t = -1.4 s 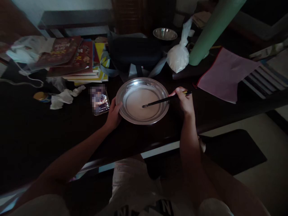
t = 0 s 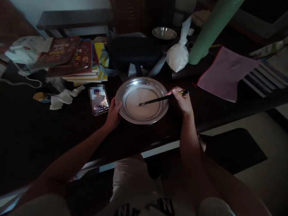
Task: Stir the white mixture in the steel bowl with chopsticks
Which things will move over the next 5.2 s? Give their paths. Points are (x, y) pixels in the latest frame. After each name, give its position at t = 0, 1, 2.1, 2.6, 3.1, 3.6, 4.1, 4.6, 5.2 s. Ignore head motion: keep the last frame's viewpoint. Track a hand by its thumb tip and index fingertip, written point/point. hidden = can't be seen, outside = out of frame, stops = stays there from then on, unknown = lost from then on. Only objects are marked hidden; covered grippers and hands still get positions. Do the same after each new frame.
pair of black chopsticks: (163, 98) (164, 97) (169, 98) (164, 98) (169, 99) (164, 97) (168, 99) (165, 96) (164, 98)

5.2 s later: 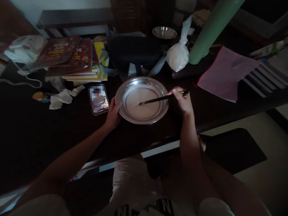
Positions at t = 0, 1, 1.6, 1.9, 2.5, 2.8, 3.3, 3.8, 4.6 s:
pair of black chopsticks: (164, 98) (165, 97) (163, 98) (163, 99) (165, 99) (166, 99) (169, 96) (164, 99) (169, 96)
right hand: (173, 89)/(170, 97) (174, 87)/(170, 96) (173, 89)/(170, 97) (172, 89)/(169, 97) (174, 87)/(170, 97) (174, 87)/(171, 96) (176, 86)/(171, 95) (173, 88)/(170, 97) (178, 85)/(172, 95)

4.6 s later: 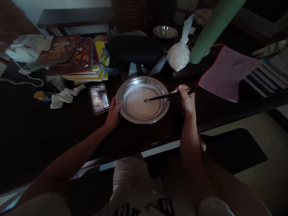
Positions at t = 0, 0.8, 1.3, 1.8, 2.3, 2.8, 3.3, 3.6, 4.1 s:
pair of black chopsticks: (170, 95) (164, 99) (169, 95) (164, 98) (169, 96) (164, 97) (167, 99) (168, 98) (165, 96)
right hand: (178, 85)/(172, 94) (173, 88)/(170, 96) (178, 85)/(172, 94) (173, 89)/(170, 96) (177, 85)/(171, 94) (173, 88)/(170, 96) (175, 86)/(170, 96) (176, 85)/(171, 95) (173, 88)/(170, 95)

